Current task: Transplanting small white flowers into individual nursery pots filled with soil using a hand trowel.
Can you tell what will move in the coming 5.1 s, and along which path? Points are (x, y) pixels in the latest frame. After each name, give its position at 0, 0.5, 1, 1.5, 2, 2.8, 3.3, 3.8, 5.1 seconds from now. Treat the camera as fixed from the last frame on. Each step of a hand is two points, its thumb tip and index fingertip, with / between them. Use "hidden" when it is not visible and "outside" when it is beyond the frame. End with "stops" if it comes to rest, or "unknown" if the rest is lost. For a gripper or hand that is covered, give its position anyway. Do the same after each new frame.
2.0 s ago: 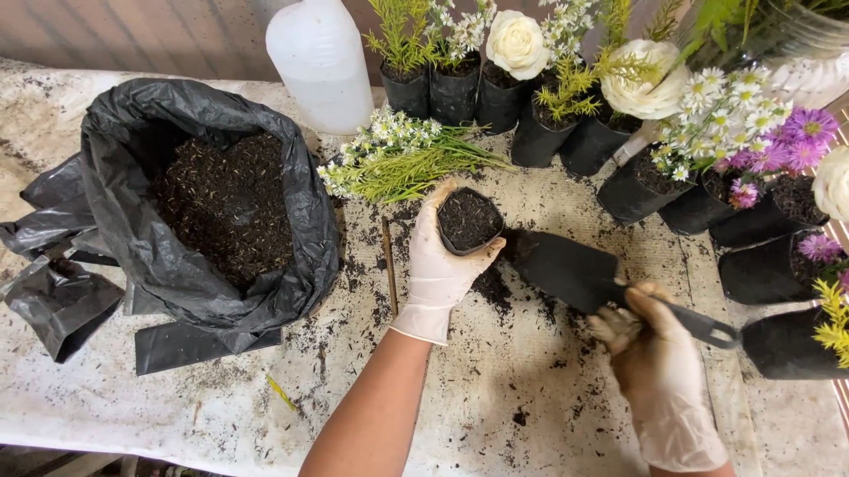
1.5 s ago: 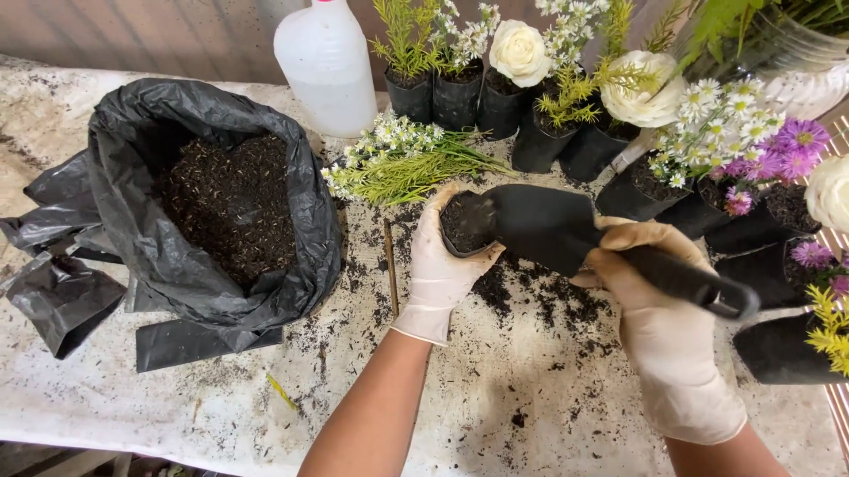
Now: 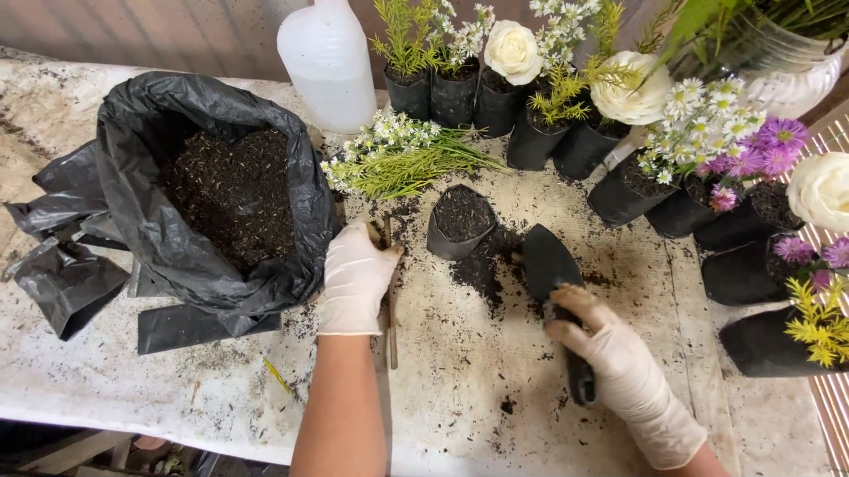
thin wooden stick: (391, 291) (327, 221) (519, 249) (546, 169) (510, 174) (525, 183) (480, 180) (658, 260) (516, 284)
green leafy sprig: hidden hidden hidden hidden hidden hidden hidden (403, 170) (354, 155)
left hand: (396, 250)/(378, 242) (345, 215)/(352, 206) (470, 228)/(474, 209) (500, 259)/(461, 180) (501, 238)/(471, 180) (494, 236)/(470, 184) (500, 252)/(467, 188) (394, 185)/(396, 165) (320, 114)/(334, 110)
right hand: (550, 325)/(547, 294) (577, 350)/(563, 336) (638, 281)/(600, 287) (559, 141)/(539, 169) (510, 148)/(506, 174) (522, 171)/(517, 185) (472, 182)/(469, 177) (723, 266)/(699, 263) (535, 314)/(526, 281)

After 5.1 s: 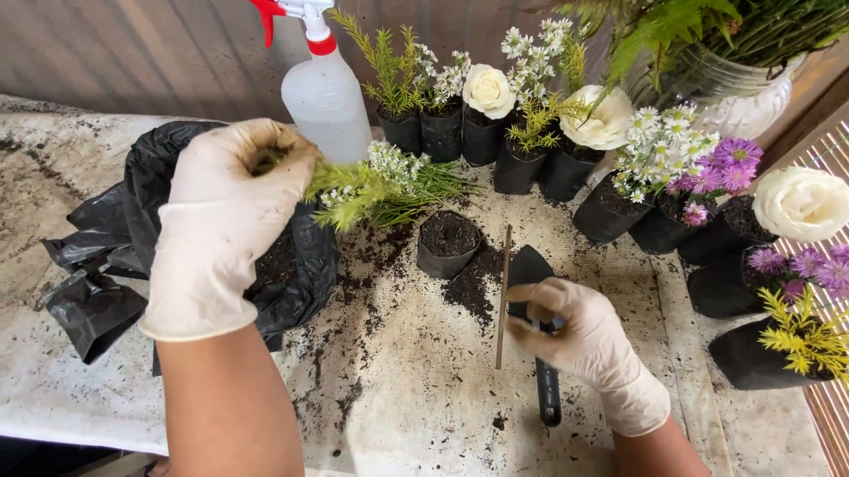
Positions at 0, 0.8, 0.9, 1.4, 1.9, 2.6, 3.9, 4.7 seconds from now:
bunch of white flower and green cuttings: (402, 186) (403, 186) (402, 187) (402, 172) (394, 99) (394, 106) (365, 176) (377, 185)
green leafy sprig: (338, 186) (349, 209) (356, 216) (295, 195) (313, 200) (338, 213) hidden hidden
left hand: (307, 152)/(319, 148) (354, 226)/(333, 204) (374, 241)/(333, 218) (299, 222)/(283, 206) (316, 227)/(305, 209) (347, 222)/(331, 186) (398, 207)/(385, 202) (394, 210)/(380, 195)
right hand: (516, 326)/(506, 295) (458, 166)/(441, 161) (456, 173)/(443, 164) (441, 193)/(448, 181) (435, 135)/(429, 124) (414, 149)/(425, 139) (400, 155)/(407, 139) (392, 119)/(401, 110)

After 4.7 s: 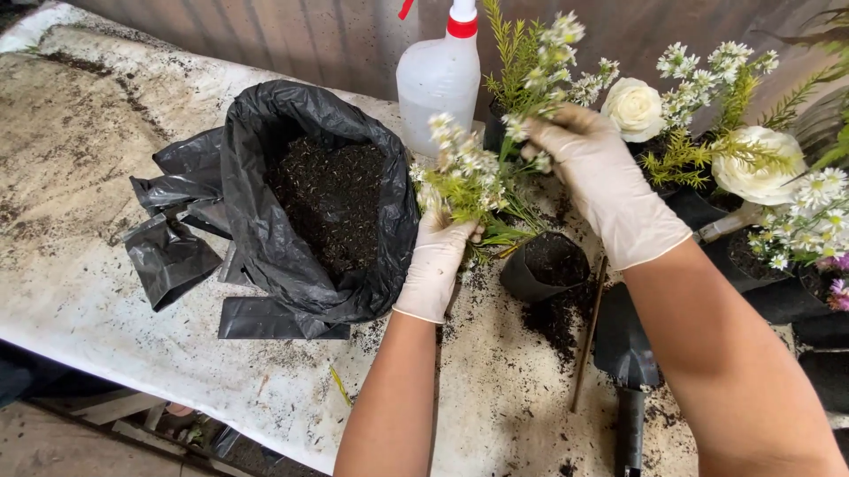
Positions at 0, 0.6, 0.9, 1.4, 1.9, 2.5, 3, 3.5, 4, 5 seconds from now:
white daisy flower sprig: (544, 86) (563, 79) (558, 108) (559, 104) (617, 84) (569, 134) (682, 197) (660, 200) (681, 209) (588, 214)
left hand: (480, 215)/(466, 197) (453, 213)/(399, 185) (500, 206)/(462, 161) (482, 212)/(481, 183) (477, 205)/(462, 160) (543, 249)/(528, 239) (580, 266)/(573, 264) (567, 279)/(563, 266) (527, 241)/(536, 227) (540, 267)/(544, 239)
right hand: (522, 124)/(528, 114) (563, 96)/(554, 73) (559, 111)/(556, 106) (575, 96)/(566, 93) (604, 104)/(610, 101) (744, 231)/(615, 200) (587, 256)/(606, 248) (585, 283)/(599, 270) (603, 248)/(623, 239) (556, 253)/(577, 249)

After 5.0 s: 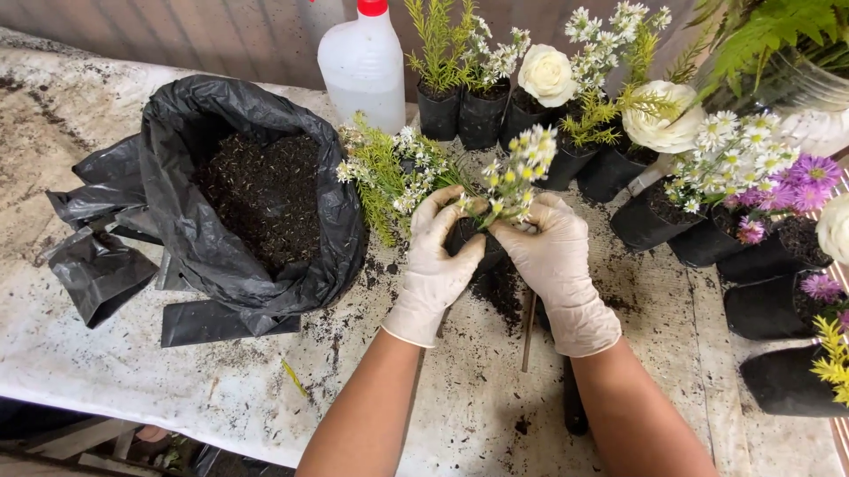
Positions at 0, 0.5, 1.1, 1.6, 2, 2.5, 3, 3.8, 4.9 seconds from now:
white daisy flower sprig: (515, 179) (498, 187) (498, 197) (492, 203) (481, 190) (479, 187) (486, 196) (477, 191) (493, 188)
left hand: (479, 236)/(478, 208) (482, 214)/(477, 212) (481, 221)/(475, 212) (485, 229)/(479, 206) (477, 228)/(468, 217) (476, 232)/(470, 217) (458, 228)/(447, 205) (503, 256)/(471, 221) (494, 262)/(456, 205)
right hand: (491, 220)/(508, 213) (527, 235)/(525, 221) (499, 234)/(517, 205) (492, 226)/(513, 205) (481, 232)/(495, 207) (488, 226)/(497, 202) (552, 295)/(549, 286) (492, 259)/(490, 253) (491, 258)/(481, 253)

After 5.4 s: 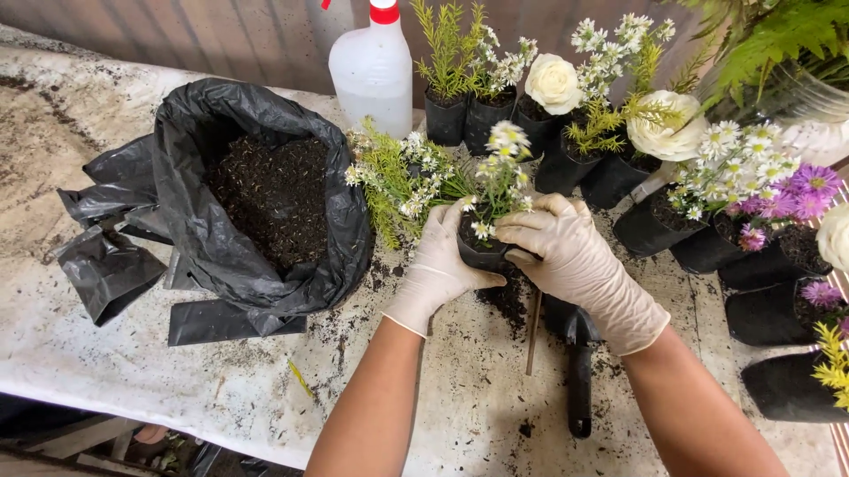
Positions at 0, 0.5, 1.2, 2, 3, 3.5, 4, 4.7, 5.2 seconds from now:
small black nursery pot with soil: (486, 242) (482, 240) (483, 229) (477, 231) (479, 242) (477, 227) (445, 215) (436, 205) (420, 196)
black hand trowel: (574, 333) (574, 333) (574, 333) (574, 333) (574, 333) (574, 323) (628, 332) (655, 325) (655, 325)
thin wooden stick: (535, 322) (535, 322) (535, 322) (535, 322) (535, 322) (535, 322) (535, 322) (617, 288) (593, 253)
white daisy flower sprig: (499, 182) (528, 191) (530, 202) (489, 227) (475, 207) (464, 192) (422, 177) (396, 173) (344, 167)
left hand: (500, 279)/(469, 197) (507, 277)/(464, 204) (495, 266)/(470, 198) (498, 259)/(471, 199) (492, 269)/(485, 205) (497, 248)/(473, 205) (470, 235)/(424, 189) (407, 177)/(434, 203) (457, 205)/(433, 193)
right hand: (510, 252)/(501, 239) (501, 252)/(493, 245) (516, 240)/(507, 220) (504, 250)/(505, 236) (521, 243)/(503, 236) (577, 337)/(593, 306) (623, 371)/(633, 347) (604, 328)/(611, 352) (481, 210)/(482, 205)

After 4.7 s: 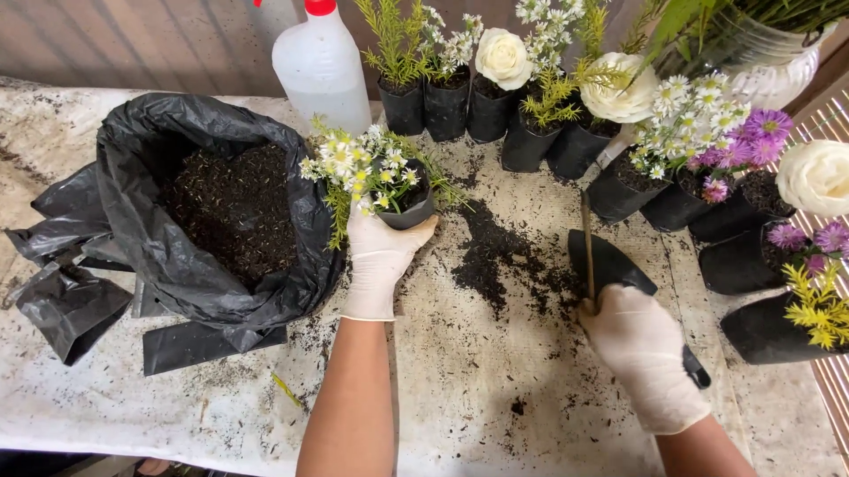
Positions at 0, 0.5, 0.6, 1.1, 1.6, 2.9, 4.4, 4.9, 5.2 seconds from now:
small black nursery pot with soil: (403, 197) (385, 190) (384, 190) (395, 188) (473, 219) (483, 224) (485, 240) (481, 230) (455, 204)
thin wooden stick: (588, 258) (562, 226) stops
white daisy flower sprig: (358, 170) (301, 170) (305, 168) (319, 166) (457, 197) (450, 198) (460, 207) (462, 211) (429, 208)
left hand: (368, 173)/(402, 196) (421, 195)/(398, 186) (416, 185)/(401, 182) (379, 171)/(409, 184) (494, 249)/(456, 191) (477, 213)/(469, 200) (478, 208)/(460, 179) (491, 262)/(482, 207) (478, 229)/(458, 181)
right hand: (583, 299)/(594, 322) (453, 197)/(453, 191) (445, 188)/(448, 180) (473, 213)/(468, 205) (497, 262)/(498, 242) (522, 128)/(508, 151) (548, 211)/(515, 190) (544, 230)/(533, 191) (491, 320)/(543, 255)

